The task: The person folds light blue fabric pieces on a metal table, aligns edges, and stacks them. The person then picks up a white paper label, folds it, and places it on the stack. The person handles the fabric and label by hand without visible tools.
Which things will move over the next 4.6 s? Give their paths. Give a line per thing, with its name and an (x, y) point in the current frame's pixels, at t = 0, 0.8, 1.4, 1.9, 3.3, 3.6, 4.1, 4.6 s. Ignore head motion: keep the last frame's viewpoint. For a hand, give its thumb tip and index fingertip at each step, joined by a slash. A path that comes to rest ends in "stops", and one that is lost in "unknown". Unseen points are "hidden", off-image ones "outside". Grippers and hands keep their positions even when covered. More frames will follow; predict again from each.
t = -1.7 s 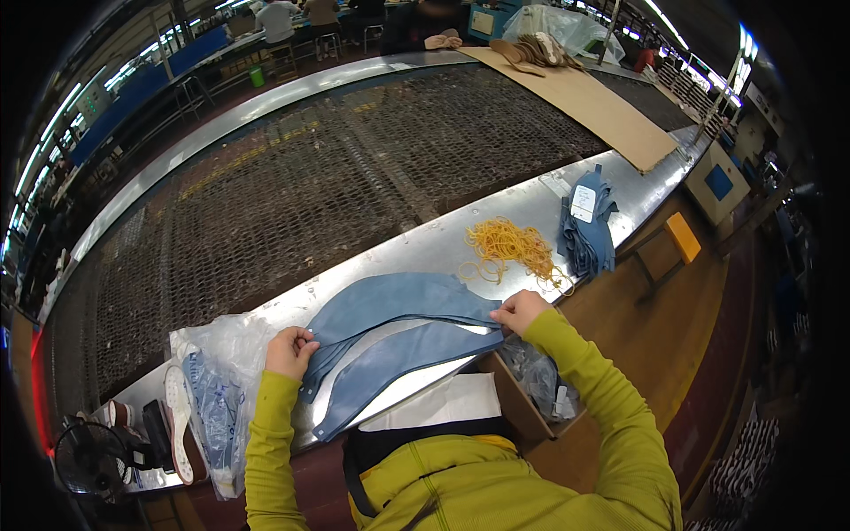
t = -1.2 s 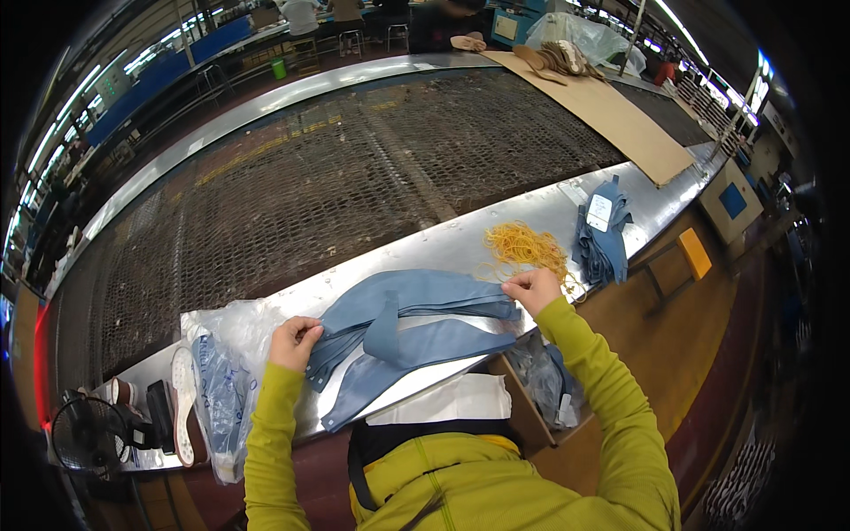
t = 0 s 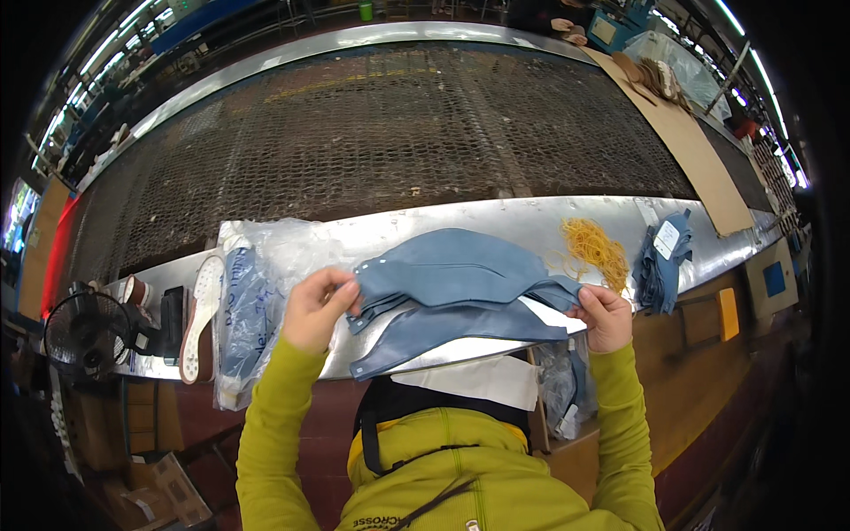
large folded white paper sheet: (471, 381) (471, 381) (471, 381) (499, 384) (495, 387) (473, 378) (457, 375) (537, 385)
torn piece of white paper: hidden hidden hidden hidden (517, 402) (519, 407) (528, 407) (559, 395)
left hand: (355, 290)/(360, 290) (381, 376)/(374, 342) (362, 374)/(362, 349) (492, 390)/(504, 376) (493, 399)/(502, 385) (493, 399)/(498, 386) (491, 399)/(500, 385) (547, 394)/(562, 355)
right hand: (577, 295)/(572, 291) (550, 343)/(557, 318) (545, 345)/(548, 328) (520, 367)/(521, 360) (511, 400)/(513, 392) (513, 407)/(514, 401) (536, 406)/(537, 401) (582, 378)/(564, 378)

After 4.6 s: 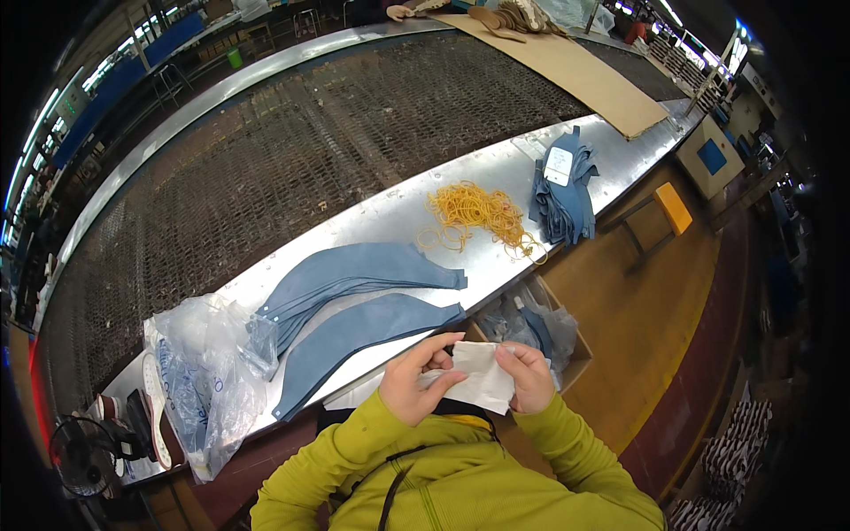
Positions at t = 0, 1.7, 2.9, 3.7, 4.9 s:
torn piece of white paper: (475, 374) (444, 327) (432, 403) (449, 341) (451, 325)
left hand: (460, 379)/(458, 336) (389, 377)/(384, 341) (402, 395)/(405, 384) (441, 331)/(447, 311) (437, 333)/(447, 301)
right hand: (497, 348)/(479, 354) (485, 299)/(489, 276) (432, 396)/(436, 389) (451, 332)/(451, 315) (445, 328)/(452, 320)

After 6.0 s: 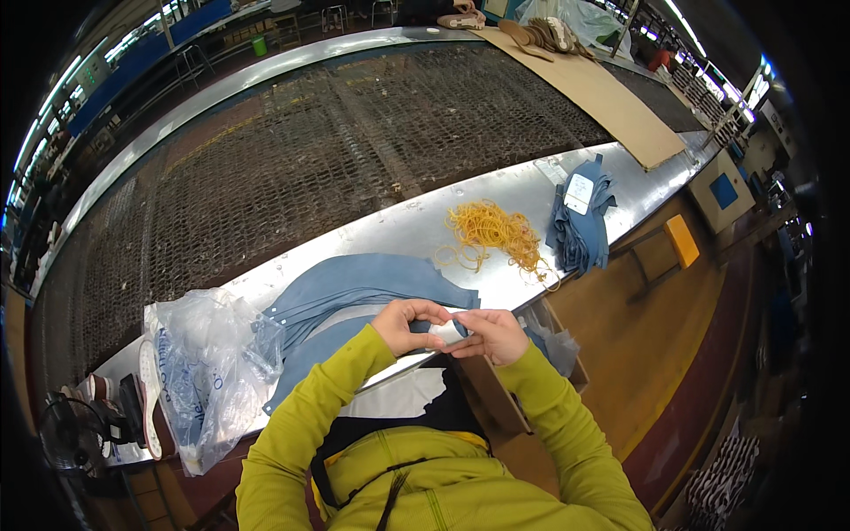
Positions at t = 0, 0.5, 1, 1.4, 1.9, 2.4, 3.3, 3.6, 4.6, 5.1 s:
neat stack of curved blue fabric pieces: (345, 336) (348, 342) (353, 345) (353, 344) (353, 342) (350, 339) (371, 318) (362, 336) (325, 342) (328, 341)
torn piece of white paper: (448, 332) (456, 324) (452, 323) (462, 341) (461, 334) (455, 329) (478, 303) (472, 309) (417, 307) (441, 325)
yellow rubber band: hidden hidden hidden hidden hidden hidden hidden (523, 273) (433, 327) (440, 323)
left hand: (442, 347)/(448, 319) (452, 347)/(454, 328) (458, 337)/(449, 299) (448, 342)/(457, 323) (460, 334)/(454, 321) (456, 332)/(452, 319) (478, 316)/(471, 302) (473, 322)/(465, 305) (414, 328)/(418, 290) (428, 335)/(435, 312)
right hand: (462, 317)/(447, 323) (450, 307)/(445, 293) (458, 334)/(459, 305) (476, 351)/(463, 339) (477, 342)/(487, 325) (476, 327)/(467, 311) (514, 215)/(508, 211) (521, 284)/(518, 265) (480, 321)/(470, 328) (437, 343)/(446, 294)

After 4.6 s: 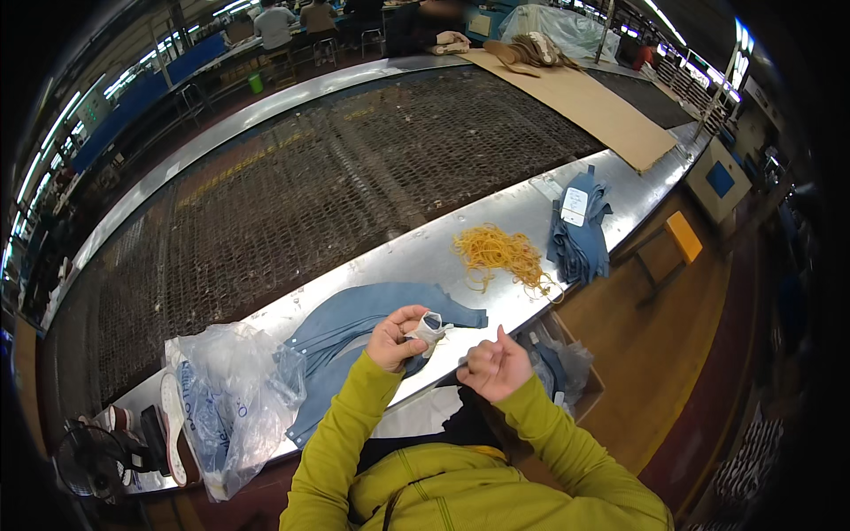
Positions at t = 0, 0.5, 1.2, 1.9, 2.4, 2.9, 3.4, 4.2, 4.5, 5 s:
neat stack of curved blue fabric pieces: (343, 370) (346, 369) (372, 371) (389, 363) (386, 361) (379, 357) stops
large folded white paper sheet: (422, 413) (422, 413) (422, 413) (422, 413) (400, 423) (422, 416) (452, 412) (468, 397) (472, 407) (469, 406)
torn piece of white paper: (428, 331) (452, 345) (474, 349) (465, 349) (474, 350) stops
yellow rubber band: (445, 348) (450, 344) hidden hidden (470, 348) stops
left hand: (427, 350)/(428, 315) (440, 356)/(445, 334) (442, 381)/(444, 337) (339, 435)/(307, 399) (336, 440)/(327, 417) (436, 459)/(436, 428) (446, 436)/(443, 406) (458, 407)/(449, 397) (472, 387)/(469, 380) (471, 390)/(467, 385)
right hand: (488, 339)/(480, 345) (449, 362)/(454, 315) (475, 356)/(477, 332) (468, 362)/(459, 322) (454, 428)/(436, 413) (473, 414)/(461, 405) (472, 401)/(473, 383) (480, 380)/(480, 385) (477, 383)/(479, 386) (477, 385)/(471, 387)

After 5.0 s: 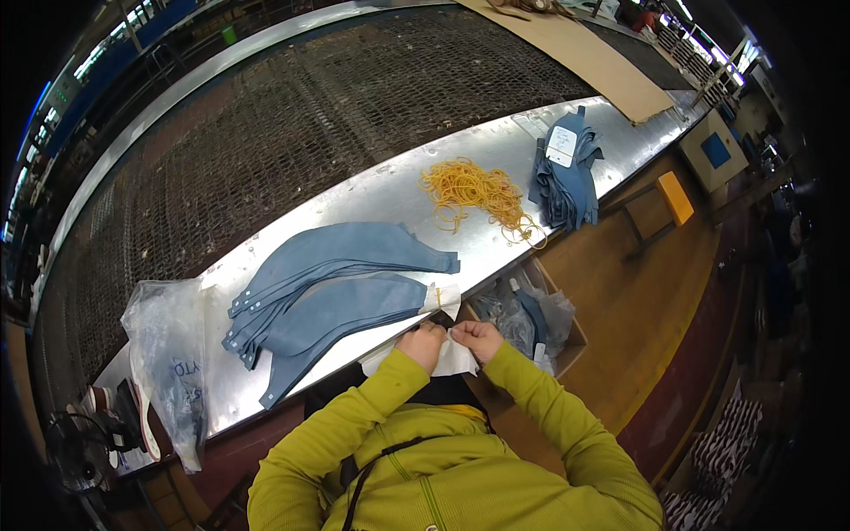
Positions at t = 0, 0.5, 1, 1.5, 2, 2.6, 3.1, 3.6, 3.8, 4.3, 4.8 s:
large folded white paper sheet: (441, 360) (383, 359) (378, 368) (368, 384) stops
torn piece of white paper: hidden (468, 358) (441, 347) (385, 329) (363, 326) (343, 333) (332, 328) (342, 351) (335, 361) (311, 400) (293, 364)
left hand: (444, 341)/(440, 335) (435, 354)/(440, 330) (432, 350)/(420, 316) (376, 348)/(383, 334) (317, 337)/(327, 331) (295, 360)/(293, 334) (300, 357)/(295, 358) (316, 407)/(321, 372) (307, 393)/(310, 376) (299, 426)/(299, 419) (277, 409)/(271, 393)
right hand: (450, 335)/(444, 337) (460, 356)/(459, 352) (473, 325)/(449, 318) (384, 352)/(389, 326) (395, 309)/(396, 298) (394, 310)/(385, 293) (372, 304)/(364, 287) (387, 312)/(376, 317) (378, 330)/(370, 336) (322, 374)/(308, 370) (295, 358)/(274, 327)

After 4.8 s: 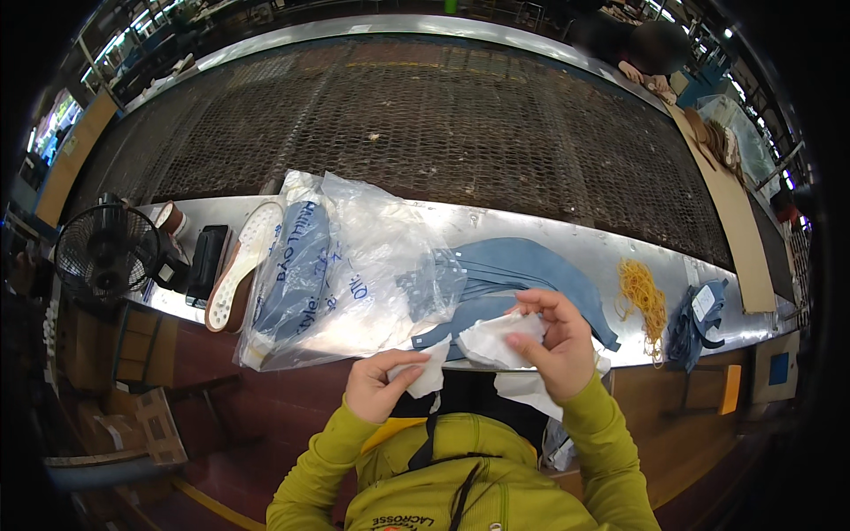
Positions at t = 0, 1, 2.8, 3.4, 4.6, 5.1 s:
neat stack of curved blue fabric pieces: (491, 312) (491, 312) (491, 312) (518, 317) (527, 301) (529, 303)
torn piece of white paper: (489, 345) (466, 345) (424, 352) (409, 354) (428, 350) (436, 353)
clear plastic bag with blue lettering: (339, 272) (310, 243) (328, 247) stops
left hand: (421, 371)/(426, 354) (350, 254)/(343, 227) (418, 371)/(408, 334) (411, 371)/(406, 345) (382, 340)/(386, 333) (408, 327)/(414, 314)
right hand: (508, 344)/(509, 308) (453, 342)/(447, 332) (441, 369)/(433, 337) (435, 372)/(423, 352) (454, 376)/(440, 354) (459, 375)/(443, 352)

